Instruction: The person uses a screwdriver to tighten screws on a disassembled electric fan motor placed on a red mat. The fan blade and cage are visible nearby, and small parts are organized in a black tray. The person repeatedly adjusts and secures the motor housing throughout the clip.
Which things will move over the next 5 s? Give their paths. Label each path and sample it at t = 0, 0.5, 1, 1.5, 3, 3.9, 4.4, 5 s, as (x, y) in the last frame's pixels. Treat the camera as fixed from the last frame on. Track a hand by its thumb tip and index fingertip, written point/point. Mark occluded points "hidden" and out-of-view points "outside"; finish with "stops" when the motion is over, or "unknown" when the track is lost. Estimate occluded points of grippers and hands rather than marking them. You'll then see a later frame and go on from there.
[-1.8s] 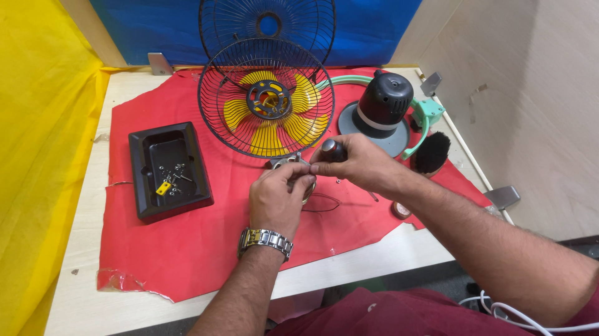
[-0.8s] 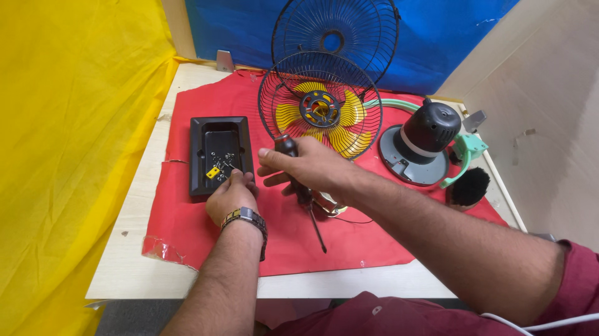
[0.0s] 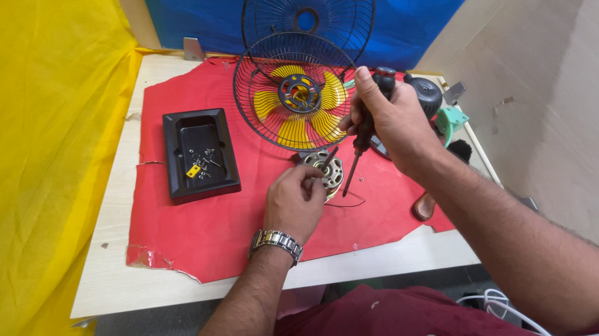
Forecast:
black-handled screwdriver: (366, 133) (380, 144) (370, 152) (366, 154) (371, 159) (369, 161) stops
left hand: (319, 183)/(318, 177) (313, 196)/(284, 159) (319, 205)/(311, 193) (320, 204)/(324, 184) (320, 202)/(328, 177) (319, 201)/(328, 177) (324, 199)/(333, 182) (323, 202)/(332, 181)
right hand: (363, 71)/(357, 109) (402, 92)/(383, 122) (386, 109)/(370, 130) (375, 117)/(364, 139) (380, 130)/(372, 144) (376, 135)/(370, 147) (372, 135)/(368, 149) (370, 138)/(369, 149)

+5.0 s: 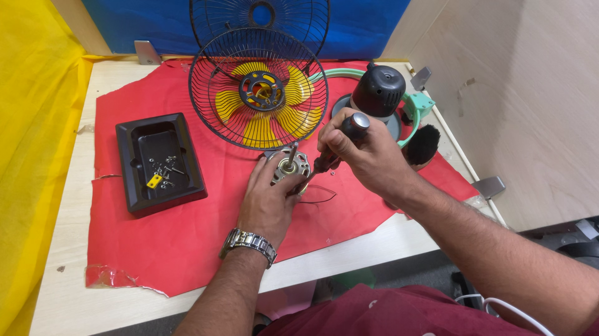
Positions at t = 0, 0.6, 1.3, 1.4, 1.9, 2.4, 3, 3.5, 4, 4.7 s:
black-handled screwdriver: (329, 156) (330, 157) (319, 155) (319, 154) (320, 155) (320, 154) (319, 156) (315, 158) (324, 158) (322, 161)
right hand: (327, 130)/(329, 142) (325, 133)/(328, 142) (320, 149)/(319, 123) (320, 149)/(317, 120) (321, 149)/(317, 122) (323, 148)/(318, 121) (327, 151)/(315, 120) (317, 158)/(312, 129) (320, 158)/(328, 128) (322, 164)/(322, 132)

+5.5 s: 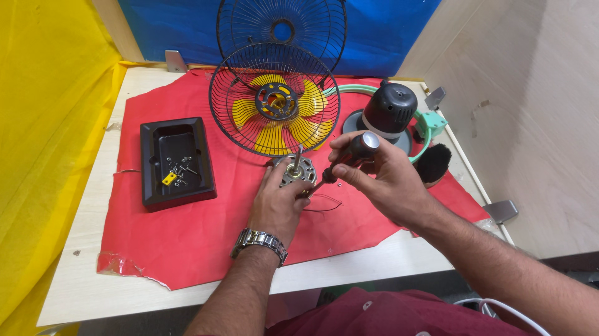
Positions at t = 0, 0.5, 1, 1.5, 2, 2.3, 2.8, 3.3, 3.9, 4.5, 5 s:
black-handled screwdriver: (338, 168) (345, 162) (342, 166) (342, 168) (341, 167) (342, 168) (341, 167) (340, 167) (361, 148) (360, 146) (356, 147)
right hand: (338, 169)/(335, 148) (350, 161)/(348, 141) (347, 164)/(346, 147) (347, 169)/(345, 152) (345, 168)/(344, 152) (346, 168)/(345, 151) (345, 168)/(344, 152) (344, 167)/(343, 152) (364, 144)/(365, 126) (362, 139)/(363, 126) (358, 139)/(359, 128)

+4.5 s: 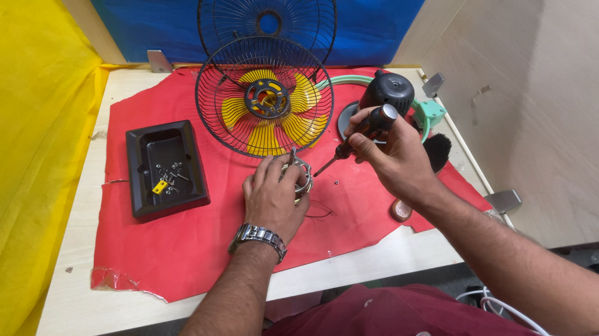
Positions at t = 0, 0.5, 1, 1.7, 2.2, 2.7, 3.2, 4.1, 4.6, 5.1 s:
black-handled screwdriver: (351, 145) (346, 146) (350, 145) (344, 149) (347, 150) (346, 142) (341, 137) stops
left hand: (303, 196)/(300, 181) (304, 198)/(307, 178) (304, 199)/(309, 176) (305, 200)/(314, 174) (321, 180)/(323, 169) (312, 174)/(316, 170) (311, 174)/(316, 166) (317, 176)/(312, 168) stops
right hand: (352, 138)/(353, 124) (348, 138)/(349, 126) (351, 138)/(353, 126) (345, 142)/(347, 129) (348, 143)/(347, 127) (351, 137)/(357, 116) (347, 135)/(351, 97) (345, 130)/(346, 100) (353, 128)/(352, 97) (349, 128)/(358, 94)

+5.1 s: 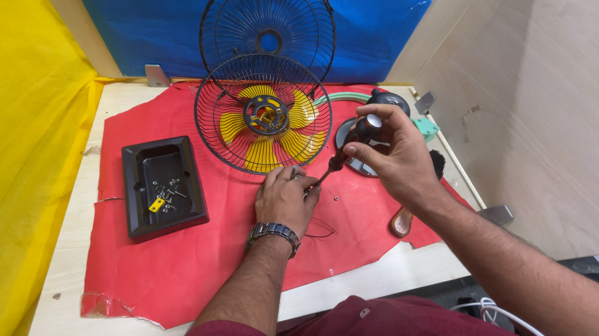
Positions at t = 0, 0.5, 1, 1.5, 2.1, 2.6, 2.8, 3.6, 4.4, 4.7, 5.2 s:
right hand: (350, 147)/(358, 113) (345, 145)/(352, 120) (347, 146)/(358, 116) (346, 143)/(355, 110) (348, 142)/(361, 111) (349, 141)/(361, 108) (349, 140)/(360, 109) (352, 141)/(361, 106) (344, 141)/(355, 108) (346, 144)/(354, 104) (349, 141)/(354, 101)

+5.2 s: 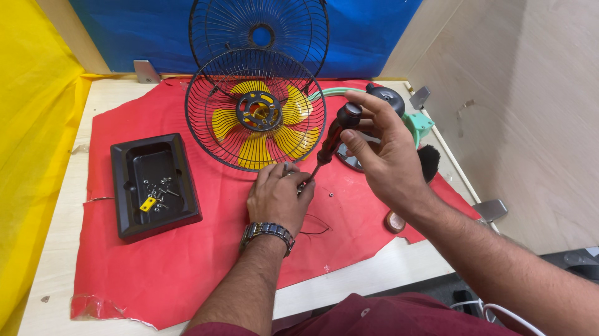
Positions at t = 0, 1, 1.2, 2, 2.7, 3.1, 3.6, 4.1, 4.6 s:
right hand: (343, 134)/(348, 94) (340, 136)/(349, 99) (340, 134)/(349, 101) (336, 135)/(346, 106) (337, 135)/(347, 104) (338, 139)/(352, 108) (340, 135)/(349, 105) (344, 139)/(350, 102) (336, 138)/(345, 106)

